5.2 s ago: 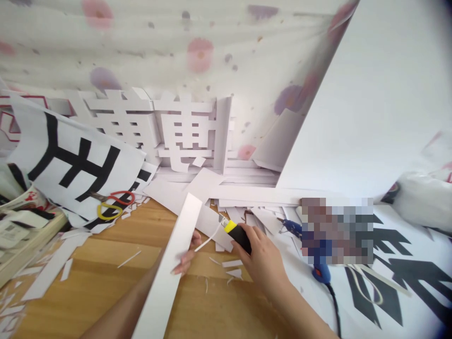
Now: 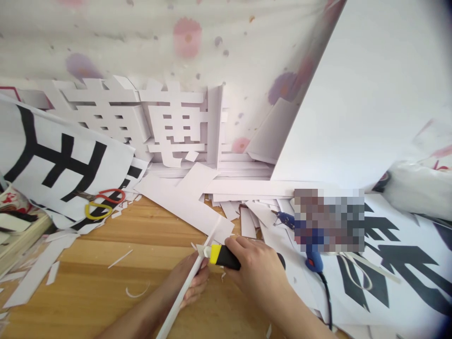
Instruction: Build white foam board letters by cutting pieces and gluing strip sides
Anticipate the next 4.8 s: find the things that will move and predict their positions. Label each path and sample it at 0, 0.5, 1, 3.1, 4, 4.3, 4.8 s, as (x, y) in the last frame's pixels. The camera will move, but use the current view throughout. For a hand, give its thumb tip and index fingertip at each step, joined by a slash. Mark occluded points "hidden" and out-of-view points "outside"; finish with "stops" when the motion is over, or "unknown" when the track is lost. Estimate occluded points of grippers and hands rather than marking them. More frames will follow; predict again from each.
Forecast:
black and yellow utility knife: (226, 257) (238, 243) (228, 256) (228, 258) (234, 246) (235, 244) (236, 243)
right hand: (231, 263)/(231, 259) (243, 250)/(241, 245) (236, 259)/(234, 256) (237, 261)/(234, 258) (241, 250)/(238, 245) (242, 248)/(238, 244) (240, 246)/(239, 241)

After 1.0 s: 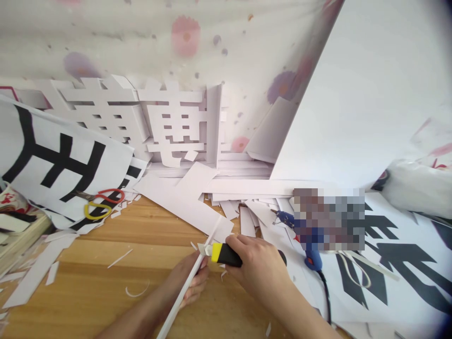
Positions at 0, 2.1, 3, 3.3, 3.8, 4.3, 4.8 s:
black and yellow utility knife: (227, 255) (227, 257) (233, 245) (234, 243) (235, 241) stops
right hand: (235, 258)/(233, 255) (236, 260)/(233, 257) (240, 249)/(237, 244) (241, 247)/(237, 243) (239, 245)/(238, 240) stops

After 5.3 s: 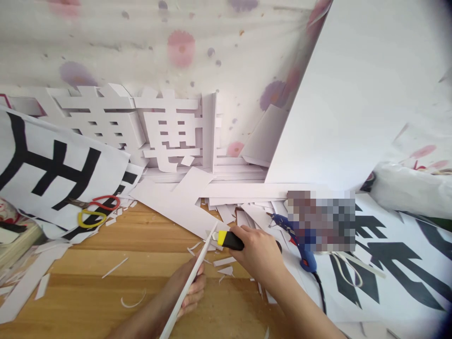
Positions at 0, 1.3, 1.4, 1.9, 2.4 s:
long white foam board strip: (191, 281) (185, 282) (184, 282) (184, 283) (181, 285)
left hand: (200, 255)/(199, 274) (197, 271)/(193, 290) (195, 269)/(193, 290) (189, 263)/(192, 287) (189, 267)/(184, 286)
right hand: (235, 245)/(234, 239) (228, 247)/(227, 240) (227, 247)/(227, 240) (227, 246)/(229, 241) (226, 245)/(225, 239)

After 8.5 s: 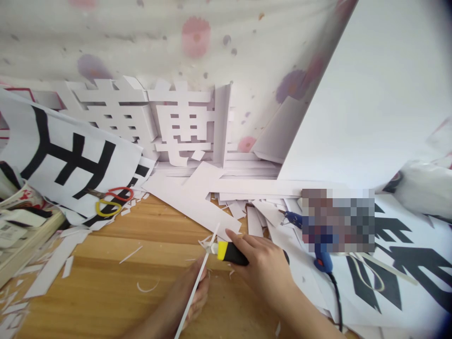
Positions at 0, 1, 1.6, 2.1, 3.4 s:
black and yellow utility knife: (234, 253) (238, 249) (241, 245) (236, 253) (251, 230)
right hand: (237, 258)/(227, 231) (240, 253)/(230, 229) (242, 252)/(233, 228) (240, 258)/(228, 232) (251, 234)/(245, 213)

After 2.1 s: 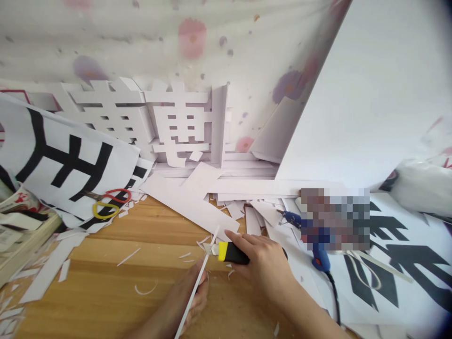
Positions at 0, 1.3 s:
black and yellow utility knife: (234, 253) (249, 230)
right hand: (238, 258)/(226, 232) (249, 234)/(243, 214)

